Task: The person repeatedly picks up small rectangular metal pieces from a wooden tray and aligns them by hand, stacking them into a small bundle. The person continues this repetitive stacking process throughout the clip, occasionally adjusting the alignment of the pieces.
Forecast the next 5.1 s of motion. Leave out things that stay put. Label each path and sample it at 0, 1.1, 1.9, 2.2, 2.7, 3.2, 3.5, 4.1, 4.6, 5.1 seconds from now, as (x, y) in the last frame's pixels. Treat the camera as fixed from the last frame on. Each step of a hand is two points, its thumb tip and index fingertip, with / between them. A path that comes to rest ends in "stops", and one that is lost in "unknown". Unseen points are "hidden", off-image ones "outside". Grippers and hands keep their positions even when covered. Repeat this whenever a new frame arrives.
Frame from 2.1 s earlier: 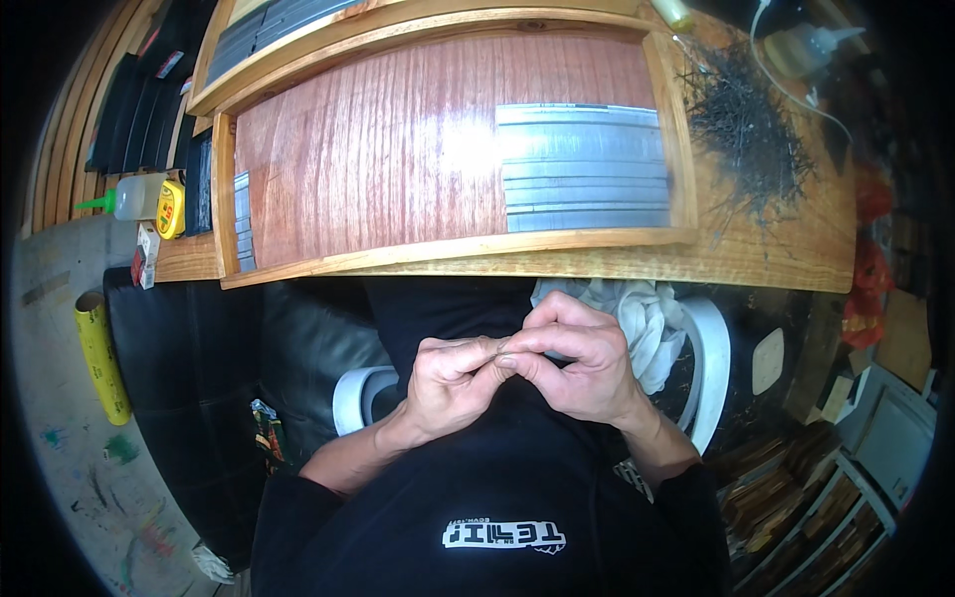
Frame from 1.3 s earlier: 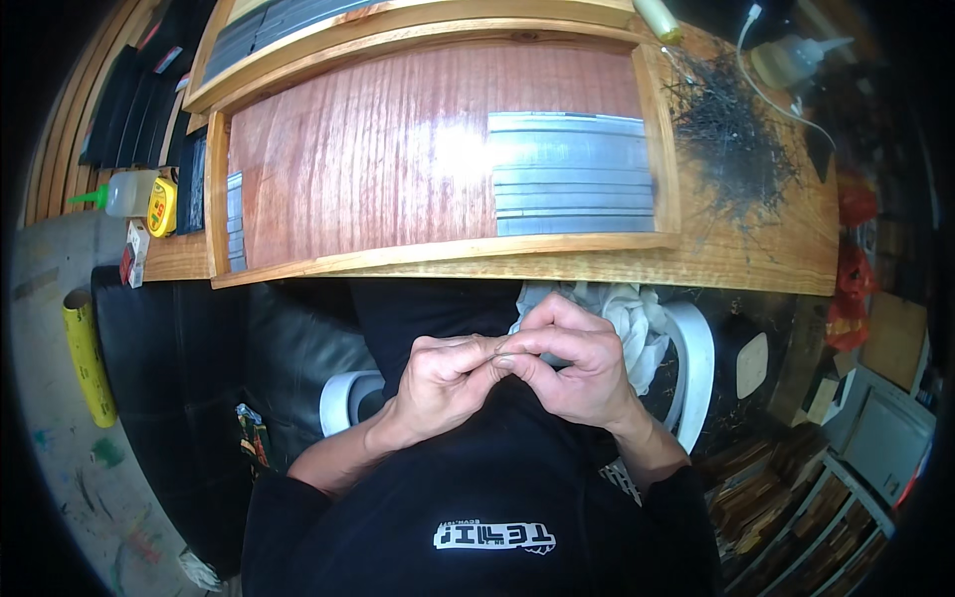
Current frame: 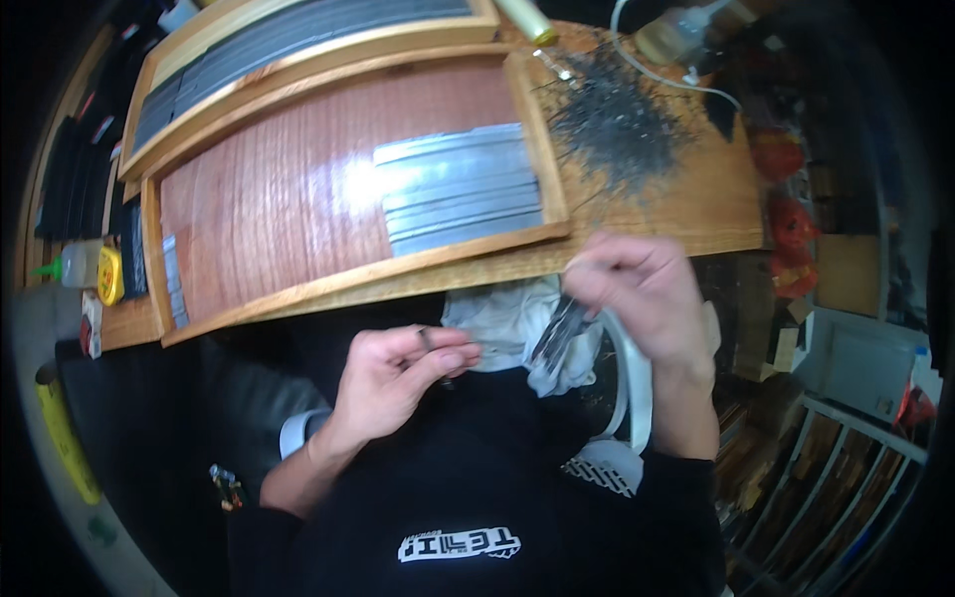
bundle of grey metal pieces: (558, 333) (432, 342) (435, 343) (452, 352) (438, 338) (425, 342) (413, 360) (409, 371) stops
left hand: (454, 354)/(467, 340) (435, 330)/(445, 311) (444, 335)/(453, 323) (435, 351)/(456, 327) (465, 353)/(472, 339) (436, 338)/(444, 331) (427, 367)/(430, 352) (429, 378)/(430, 357) stops
right hand: (572, 279)/(563, 275) (456, 409)/(446, 388) (434, 410)/(435, 394) (438, 387)/(439, 300) (433, 333)/(440, 320) (421, 324)/(415, 320) (409, 366)/(410, 349) (415, 382)/(407, 366) stops

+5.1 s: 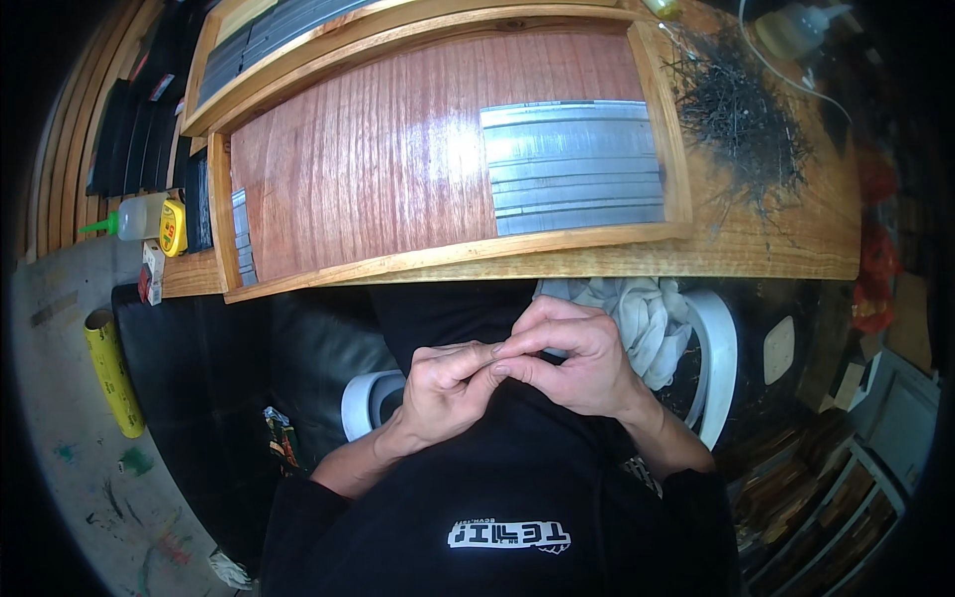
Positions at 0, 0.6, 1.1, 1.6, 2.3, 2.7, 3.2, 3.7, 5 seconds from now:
bundle of grey metal pieces: (494, 358) (499, 357) (497, 355) (785, 211) (522, 320) (514, 334) (493, 345) (488, 359) (503, 342)
left hand: (511, 366)/(515, 347) (515, 363)/(520, 341) (514, 361)/(518, 340) (513, 339)/(517, 315) (534, 304)/(557, 276) (528, 321)/(542, 315) (515, 354)/(521, 336) (506, 354)/(517, 338) (521, 354)/(528, 336)
right hand: (500, 368)/(498, 351) (506, 361)/(508, 351) (507, 355)/(506, 346) (803, 200)/(804, 197) (527, 324)/(525, 299) (523, 298)/(507, 302) (496, 349)/(495, 334) (492, 365)/(488, 348) (519, 337)/(518, 318)

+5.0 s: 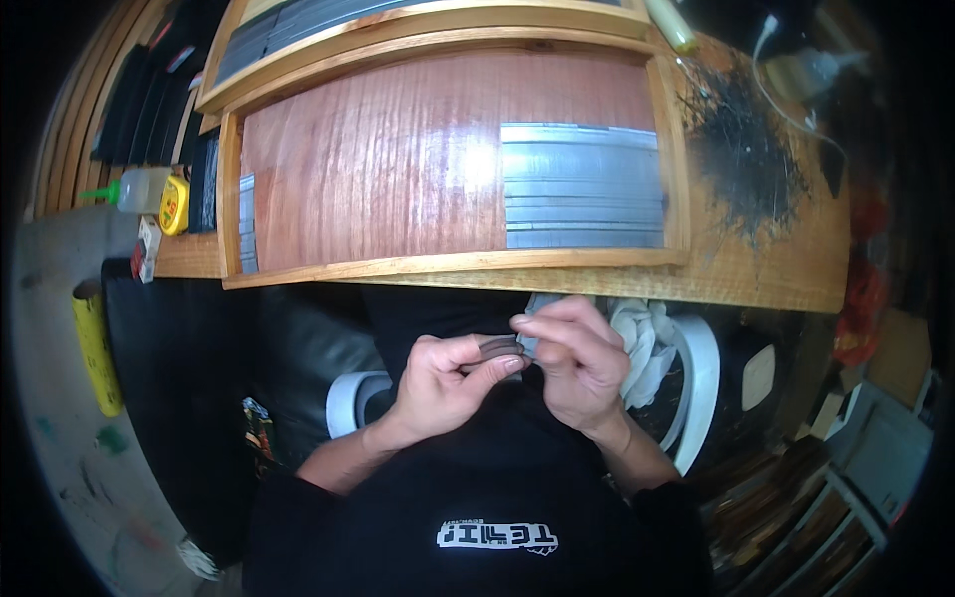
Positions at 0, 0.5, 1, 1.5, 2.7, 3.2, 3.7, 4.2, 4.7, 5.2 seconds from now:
bundle of grey metal pieces: (500, 351) (519, 341) (553, 326) (513, 340) (515, 345) (522, 351) (530, 357) (537, 363) (509, 344) (501, 356)
left hand: (516, 363)/(523, 347) (535, 348)/(545, 336) (515, 352)/(529, 301) (514, 336)/(524, 306) (516, 349)/(524, 333) (524, 330)/(519, 316) (550, 301)/(568, 281) (551, 366)/(566, 356) (520, 343)/(531, 337) (514, 358)/(530, 349)
right hand: (518, 347)/(518, 328) (515, 403)/(508, 388) (536, 376)/(532, 370) (516, 393)/(506, 388) (521, 365)/(523, 351) (502, 365)/(512, 348) (543, 333)/(543, 308) (536, 350)/(524, 318) (523, 312)/(511, 309) (522, 336)/(517, 335)

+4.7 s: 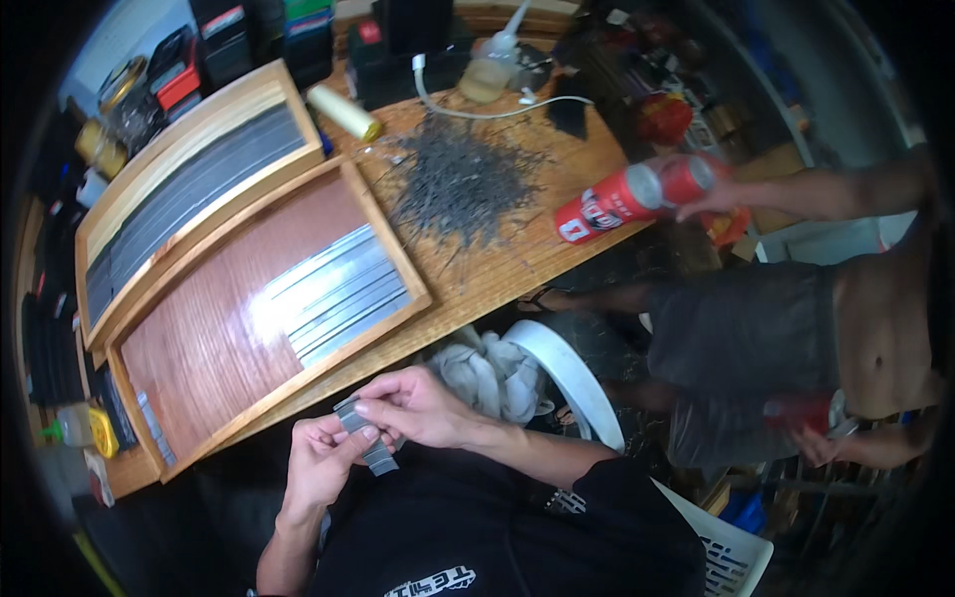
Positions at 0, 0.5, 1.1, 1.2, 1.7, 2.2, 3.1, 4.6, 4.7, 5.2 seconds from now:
bundle of grey metal pieces: (366, 436) (364, 447) (364, 440) (357, 443) (364, 457) (367, 457) (376, 456) stops
left hand: (373, 431)/(381, 422) (373, 443)/(382, 431) (372, 435)/(377, 423) (365, 438)/(369, 424) (374, 450)/(368, 406) (376, 452)/(373, 410) (388, 451)/(391, 423) stops
right hand: (358, 407)/(353, 410) (368, 425)/(367, 426) (369, 411)/(372, 414) (369, 411)/(372, 414) (383, 412)/(376, 407) (383, 410)/(375, 406) (393, 410)/(368, 413) (405, 416)/(376, 413) (407, 422)/(377, 417) (409, 423)/(376, 418)

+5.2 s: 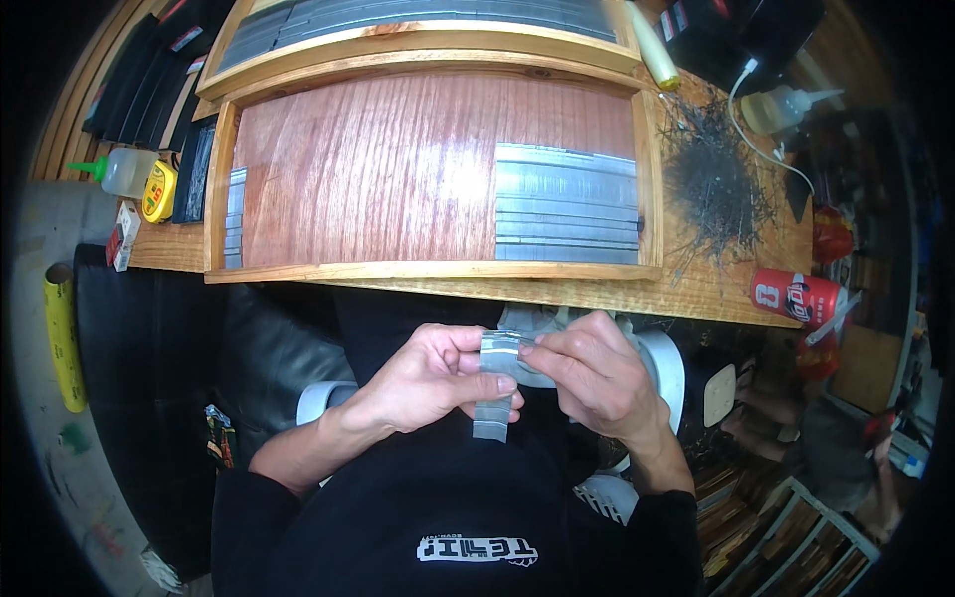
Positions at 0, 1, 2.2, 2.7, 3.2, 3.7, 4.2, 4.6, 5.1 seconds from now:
bundle of grey metal pieces: (495, 385) (494, 381) (468, 351) (450, 338) (497, 368) (502, 346) (486, 385) (435, 360) (238, 220)
left hand: (512, 382)/(527, 360) (508, 382)/(523, 362) (476, 344)/(481, 322) (447, 326)/(454, 308) (512, 364)/(521, 348) (513, 346)/(524, 338) (502, 383)/(516, 375) (461, 379)/(467, 376) (229, 234)/(171, 176)
right hand: (552, 370)/(533, 349) (545, 371)/(528, 358) (491, 357)/(494, 340) (506, 379)/(500, 355) (505, 430)/(499, 413) (481, 414)/(480, 395) (482, 346)/(479, 349) (436, 369)/(432, 346) (215, 159)/(226, 139)

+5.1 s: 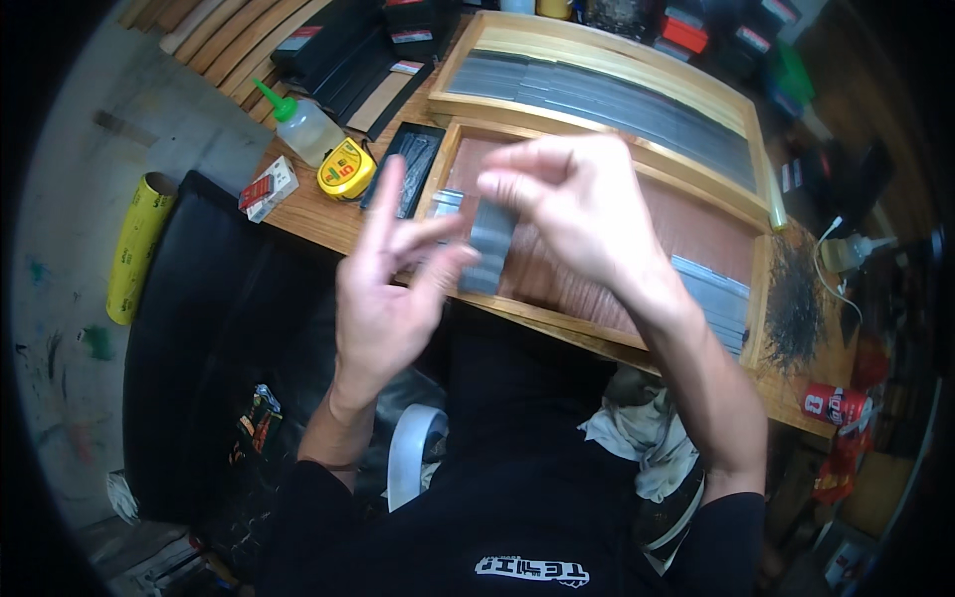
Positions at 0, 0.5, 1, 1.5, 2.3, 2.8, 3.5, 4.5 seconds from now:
bundle of grey metal pieces: (489, 243) (462, 247) (462, 233) (456, 246) (466, 240) stops
bundle of grey metal pieces: (683, 281) (683, 281) (683, 281) (683, 281) (683, 281) (683, 281) (666, 300) (692, 302)
left hand: (469, 250)/(404, 165) (465, 310)/(440, 260) (483, 322)/(476, 280) (477, 315)/(466, 275) (646, 368)/(661, 321) (668, 309)/(663, 287) (613, 295)/(617, 291) (619, 284)/(636, 259)
right hand: (488, 181)/(487, 165) (458, 196)/(462, 193) (485, 211)/(481, 233) (453, 217)/(445, 237) (671, 190)/(668, 232) (702, 187)/(688, 245) (704, 277)/(705, 259) (717, 258)/(707, 246)

